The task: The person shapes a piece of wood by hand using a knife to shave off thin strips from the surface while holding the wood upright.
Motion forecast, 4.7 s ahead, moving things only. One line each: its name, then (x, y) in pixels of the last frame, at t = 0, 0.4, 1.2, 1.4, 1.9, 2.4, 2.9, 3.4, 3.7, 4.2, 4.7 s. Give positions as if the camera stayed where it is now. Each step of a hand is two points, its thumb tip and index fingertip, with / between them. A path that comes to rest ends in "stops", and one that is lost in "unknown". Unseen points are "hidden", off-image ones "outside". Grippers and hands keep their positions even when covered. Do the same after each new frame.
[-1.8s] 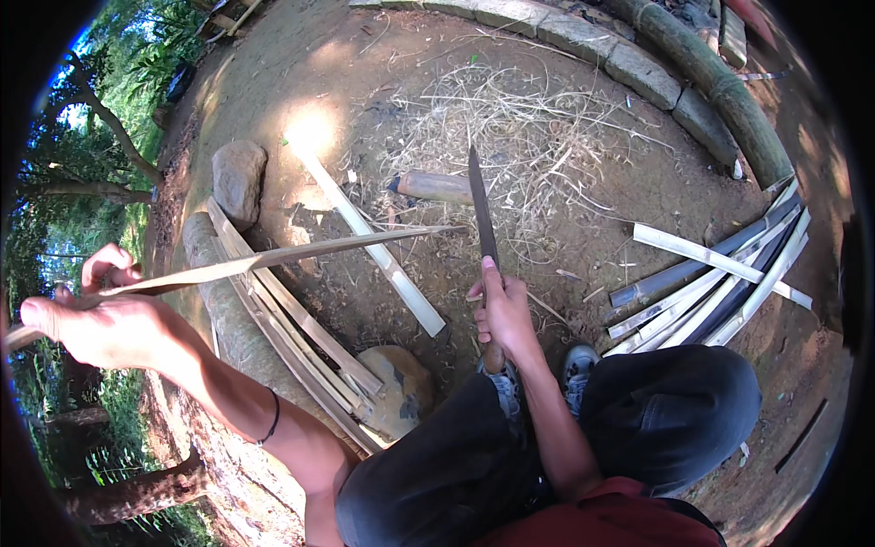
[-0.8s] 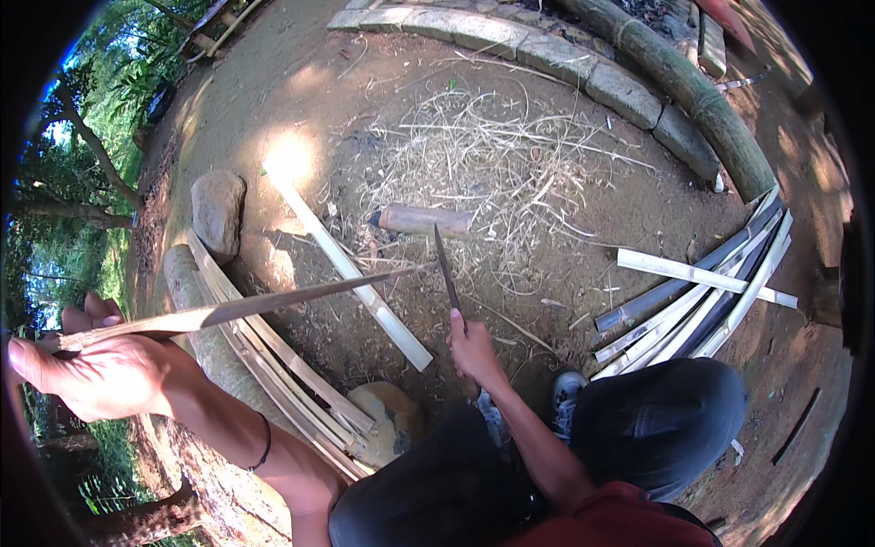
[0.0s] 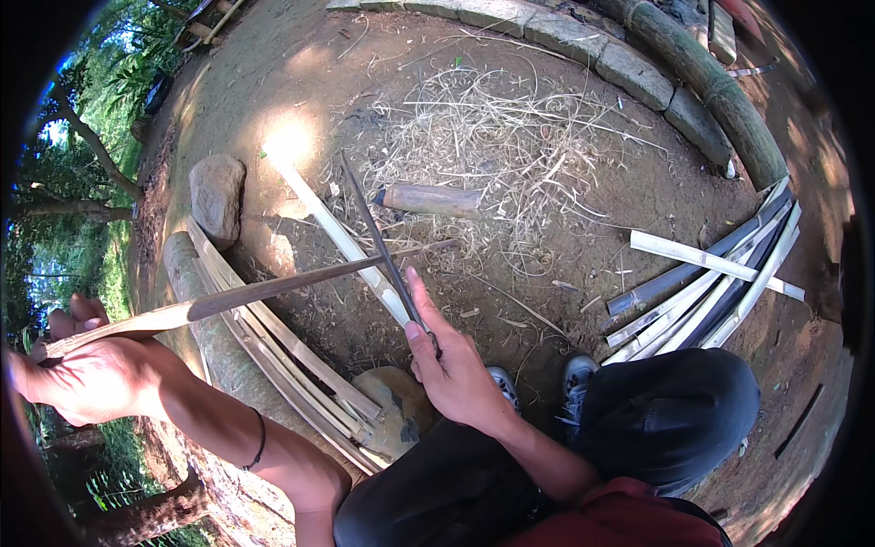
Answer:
long pale bamboo slat: (232, 297) (228, 308) (242, 295) (240, 298) (232, 293) (128, 315) (82, 351) hidden (98, 47) (105, 66) (89, 114)
long knife with wooden handle: (390, 264) (436, 269) (444, 267) (433, 267) (428, 269) (381, 254) (309, 285) (423, 111) (292, 47) (327, 114) (262, 175)
left hand: (26, 348)/(42, 320) (29, 367)/(35, 341) (40, 369)/(57, 356) (43, 364)/(61, 357) (35, 346)/(57, 340) (53, 337)/(59, 263) (46, 366)/(29, 252) unknown
right hand: (412, 326)/(419, 277) (440, 304)/(445, 271) (445, 301)/(450, 277) (445, 302)/(449, 277) (442, 313)/(446, 284) (419, 319)/(412, 279) (358, 367)/(347, 298) (509, 208)/(464, 125) (329, 123)/(328, 71) (368, 200)/(329, 209) (302, 277)/(304, 145)

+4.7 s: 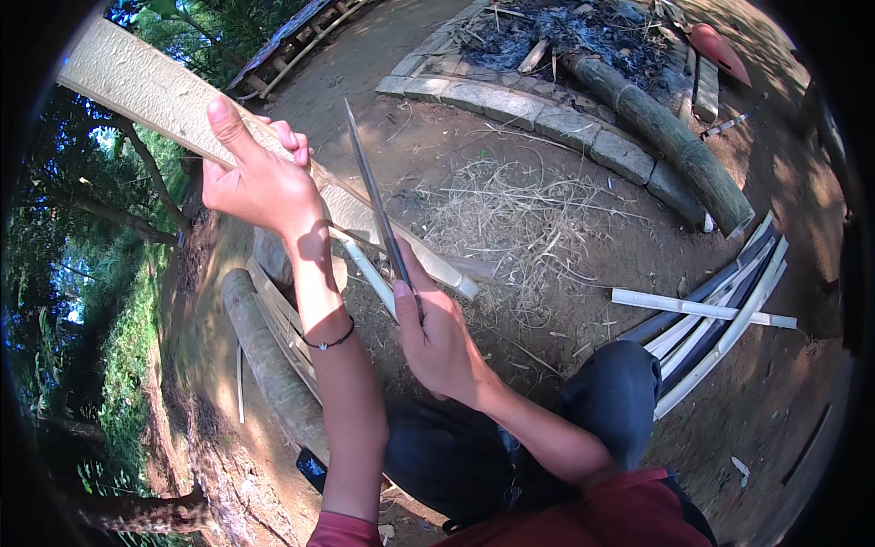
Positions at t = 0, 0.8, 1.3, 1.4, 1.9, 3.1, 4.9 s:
long pale bamboo slat: (331, 200) (319, 211) (325, 234) (326, 239) (331, 257) (309, 273) (291, 287)
long knife with wooden handle: (390, 243) (391, 255) (420, 266) (427, 271) (433, 279) (465, 296) (463, 299)
left hand: (213, 101)/(261, 123) (190, 129)/(235, 145) (172, 161)/(221, 163) (169, 170)/(218, 170) (155, 203)/(211, 186) (129, 222)/(148, 225) (103, 253)/(115, 240)
right hand: (405, 287)/(406, 233) (410, 306)/(410, 266) (436, 309)/(429, 306) (440, 311)/(431, 314) (441, 318)/(444, 309) (471, 313)/(467, 321) (467, 318)/(468, 304)

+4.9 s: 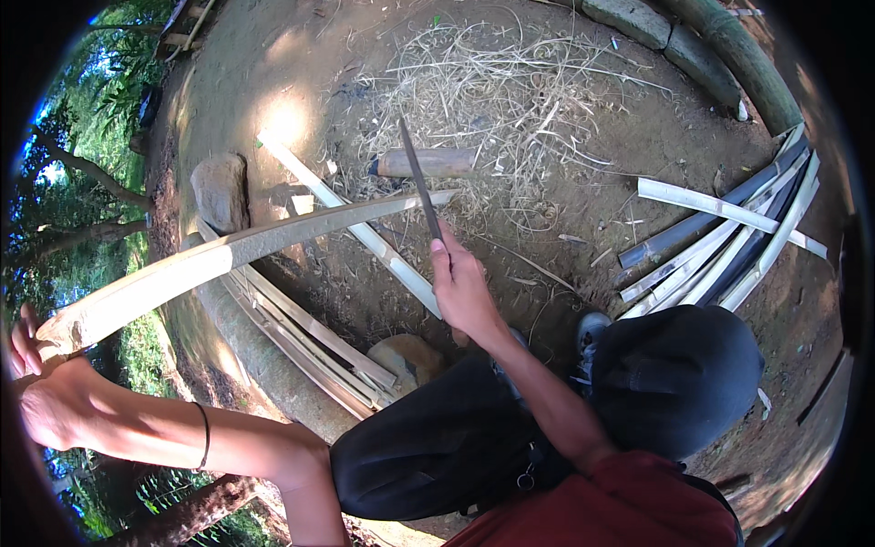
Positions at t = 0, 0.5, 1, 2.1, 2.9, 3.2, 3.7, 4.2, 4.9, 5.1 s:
long knife with wooden handle: (429, 213) (400, 220) (411, 215) (413, 224) (410, 225) (419, 221) (416, 222) (393, 221) (397, 229) (408, 233)
right hand: (439, 243)/(439, 219) (412, 259)/(414, 230) (417, 251)/(417, 227) (418, 250)/(417, 243) (417, 256)/(415, 247) (423, 248)/(424, 258) (422, 254)/(421, 264) (406, 254)/(407, 257) (404, 258)/(407, 257) (419, 260)/(422, 258)

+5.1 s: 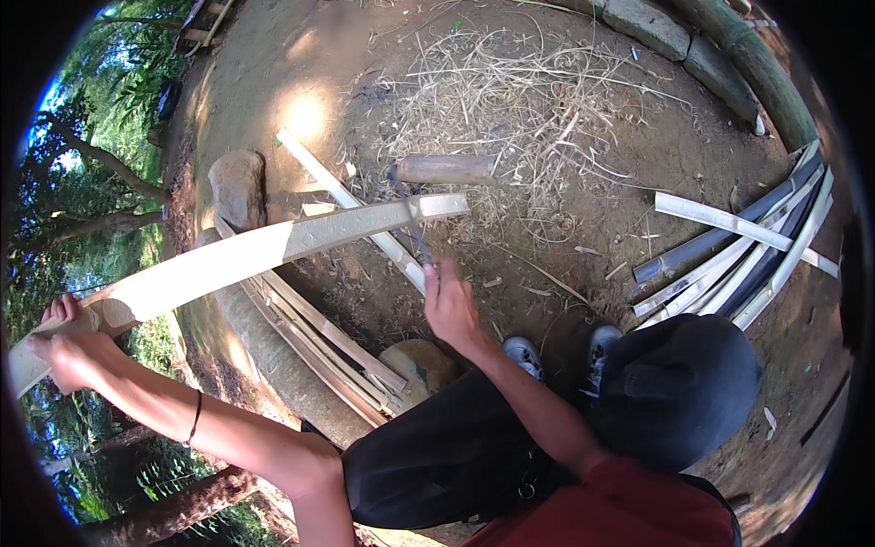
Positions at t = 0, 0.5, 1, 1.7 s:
left hand: (43, 340)/(59, 313) (32, 346)/(51, 316) (33, 345)/(49, 317) (29, 338)/(40, 317)

